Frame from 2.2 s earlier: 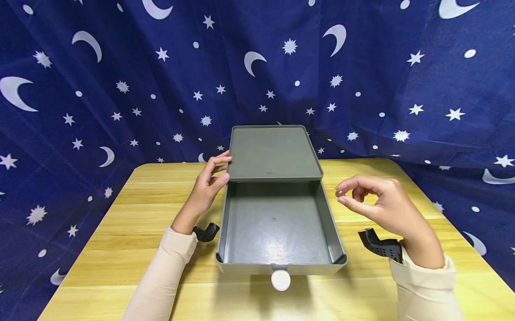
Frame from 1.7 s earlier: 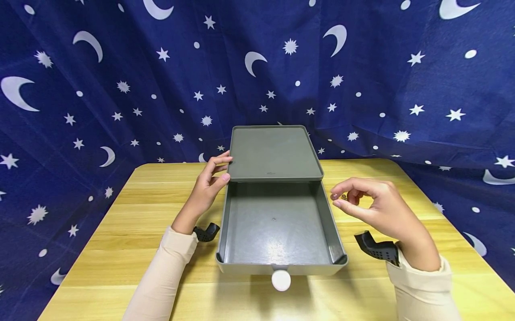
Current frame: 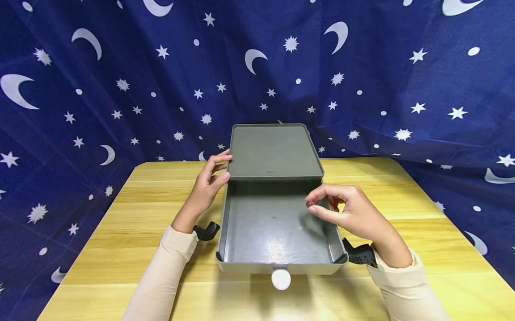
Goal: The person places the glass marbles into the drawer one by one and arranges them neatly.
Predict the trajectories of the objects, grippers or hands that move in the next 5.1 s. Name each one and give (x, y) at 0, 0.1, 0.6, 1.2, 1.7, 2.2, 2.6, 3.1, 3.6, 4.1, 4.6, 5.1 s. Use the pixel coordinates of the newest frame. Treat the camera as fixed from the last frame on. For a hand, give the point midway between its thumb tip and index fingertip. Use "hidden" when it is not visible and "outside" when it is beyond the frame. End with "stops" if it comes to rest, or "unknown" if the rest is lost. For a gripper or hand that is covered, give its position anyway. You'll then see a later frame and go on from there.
dark reddish glass marble: (310, 204) (309, 204) (309, 204) (296, 224) (296, 224) hidden hidden hidden hidden hidden hidden hidden
right hand: (314, 209) (314, 210) (314, 209) (315, 209) (316, 209) (335, 198) (358, 186) (367, 185) (369, 189) (372, 193) (372, 199) (370, 207)

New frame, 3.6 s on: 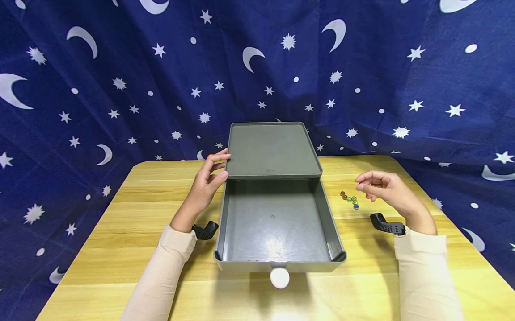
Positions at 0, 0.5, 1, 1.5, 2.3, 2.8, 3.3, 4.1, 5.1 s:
blue glass marble: (356, 206) (356, 206) (356, 206) (356, 206) (355, 206) (357, 208) (357, 210) (360, 205) (362, 194)
right hand: (367, 187) (370, 191) (371, 197) (368, 205) (367, 209) (367, 211) (366, 214) (367, 209) (370, 198)

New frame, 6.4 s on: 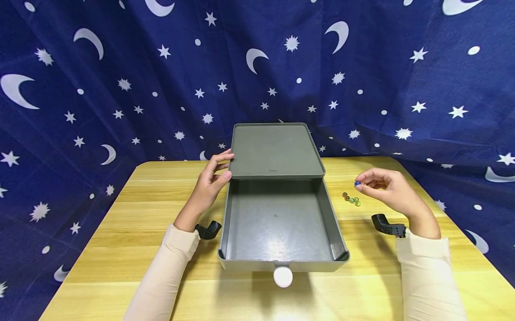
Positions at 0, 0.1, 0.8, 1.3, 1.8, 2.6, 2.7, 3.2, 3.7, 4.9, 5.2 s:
blue glass marble: (357, 183) (356, 183) (352, 182) (344, 184) (339, 187) (324, 195) (322, 196) (314, 199) (312, 201) (256, 256) (256, 256)
right hand: (367, 187) (366, 187) (362, 187) (355, 189) (347, 190) (331, 198) (330, 199) (322, 204) (318, 205) (320, 204) (326, 203)

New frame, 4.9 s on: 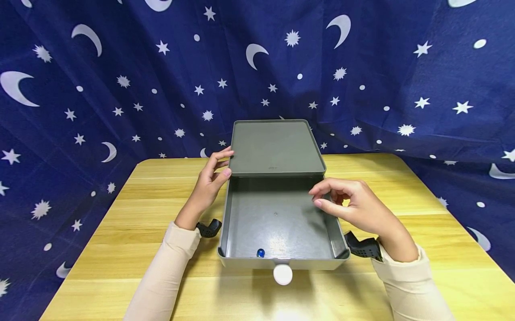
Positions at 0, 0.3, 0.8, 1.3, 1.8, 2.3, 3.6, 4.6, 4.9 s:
right hand: (321, 202) (327, 201) (337, 199) (351, 191) (363, 186) (364, 184) (368, 185) (369, 194) (373, 197)

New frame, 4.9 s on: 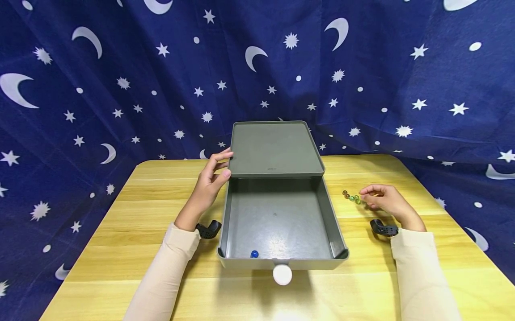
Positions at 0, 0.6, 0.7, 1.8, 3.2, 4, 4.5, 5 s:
yellow-green glass marble: (358, 202) (358, 202) (358, 202) (358, 201) (360, 202) (359, 194) (358, 190) (355, 189)

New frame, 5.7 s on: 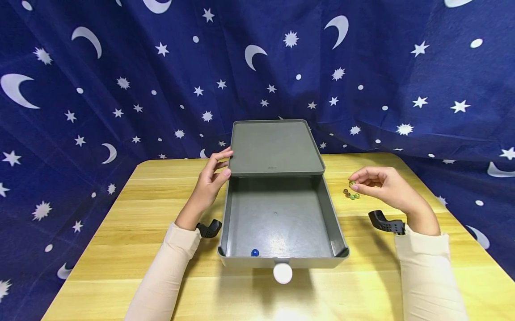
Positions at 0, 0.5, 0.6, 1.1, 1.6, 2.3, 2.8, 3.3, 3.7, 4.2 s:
yellow-green glass marble: (352, 184) (347, 185) (346, 185) (342, 189) (338, 191) (333, 194) (319, 199) (308, 199) (295, 214) (295, 214)
right hand: (361, 186) (355, 189) (354, 190) (350, 192) (347, 195) (340, 198) (327, 204) (315, 205) stops

